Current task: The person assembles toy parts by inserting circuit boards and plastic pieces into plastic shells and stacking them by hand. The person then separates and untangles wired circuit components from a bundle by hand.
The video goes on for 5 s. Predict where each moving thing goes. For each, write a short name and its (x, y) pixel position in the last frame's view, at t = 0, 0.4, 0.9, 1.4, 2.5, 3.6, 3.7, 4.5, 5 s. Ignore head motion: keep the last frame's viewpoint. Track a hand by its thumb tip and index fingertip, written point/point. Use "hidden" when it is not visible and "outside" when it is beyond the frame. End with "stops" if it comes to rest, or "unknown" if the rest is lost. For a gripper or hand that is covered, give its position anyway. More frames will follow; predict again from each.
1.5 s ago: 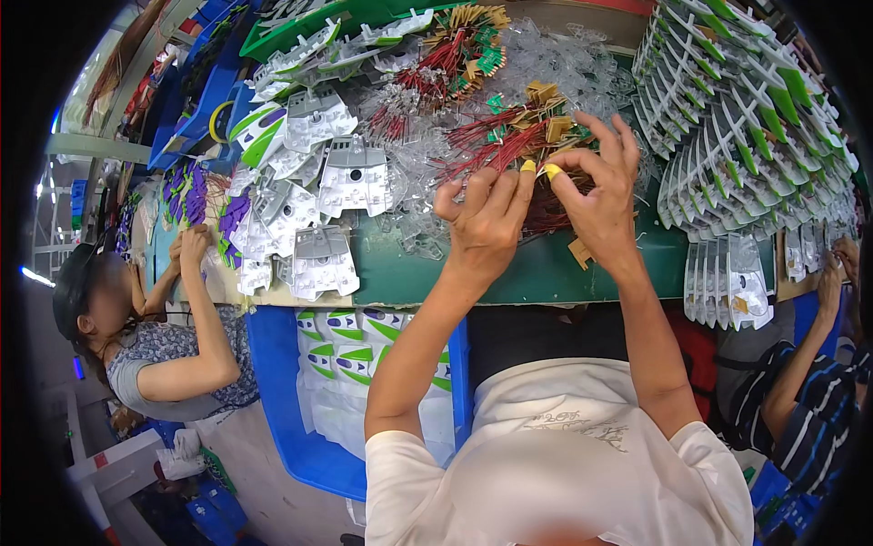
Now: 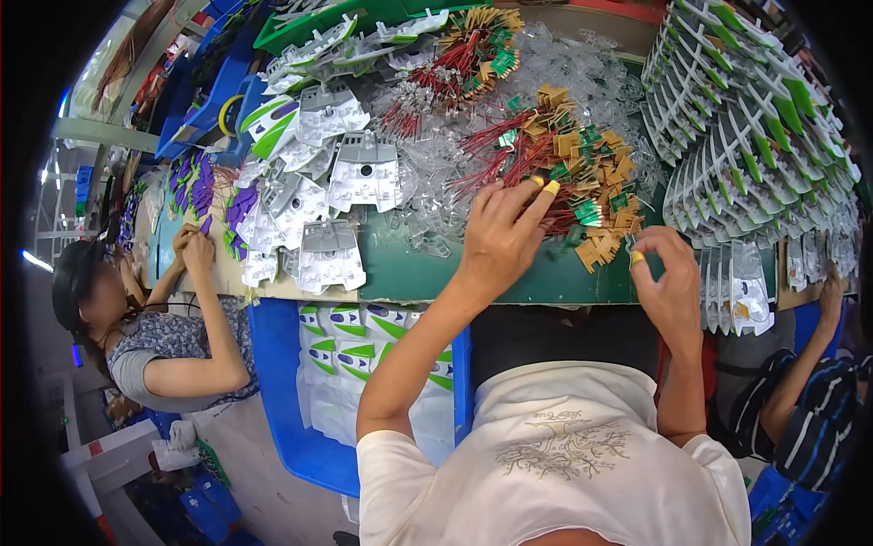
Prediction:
bundle of red-wired circuit boards: (562, 171) (565, 190) (557, 196) stops
small circuit board with red wires: hidden (511, 141) (518, 147) (534, 147) (534, 157) hidden hidden (536, 126) (533, 128)
left hand: (541, 224)/(552, 193) (528, 222)/(542, 195) (515, 167)/(503, 145) (528, 164)/(525, 152) (526, 179)/(528, 161) (513, 136)/(519, 126) (512, 136)/(517, 127) (515, 133)/(512, 129) (518, 130)/(514, 131)
right hand: (642, 263)/(643, 251) (522, 150)/(525, 140) (533, 150)/(535, 144) (548, 154)/(552, 148) (548, 159)/(551, 155) (562, 186)/(558, 162) (553, 174)/(548, 151) (555, 135)/(558, 126) (550, 138)/(548, 124)

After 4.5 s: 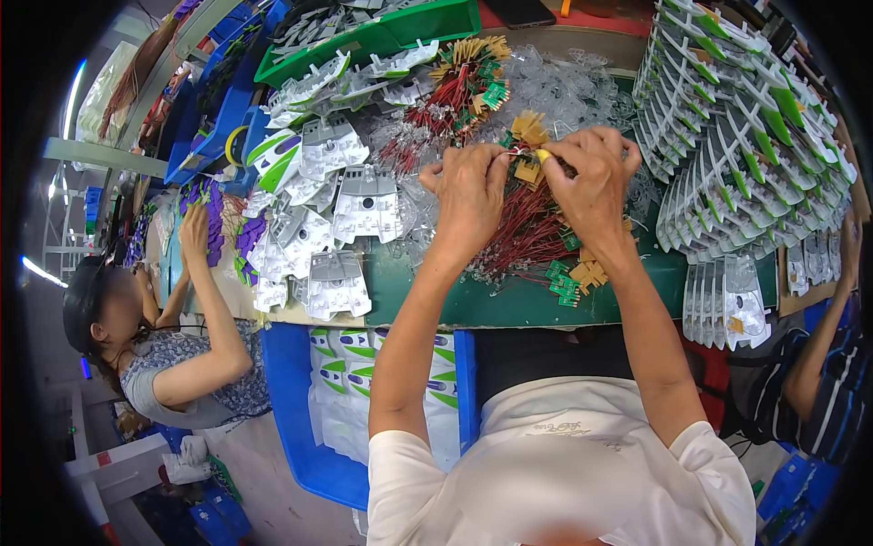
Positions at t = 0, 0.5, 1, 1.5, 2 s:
left hand: (505, 162)/(502, 158) (508, 159)/(505, 159) (520, 167)/(518, 157) stops
right hand: (544, 162)/(546, 153) (540, 164)/(536, 151) (543, 158)/(546, 158) (534, 164)/(540, 170) (552, 164)/(555, 156)

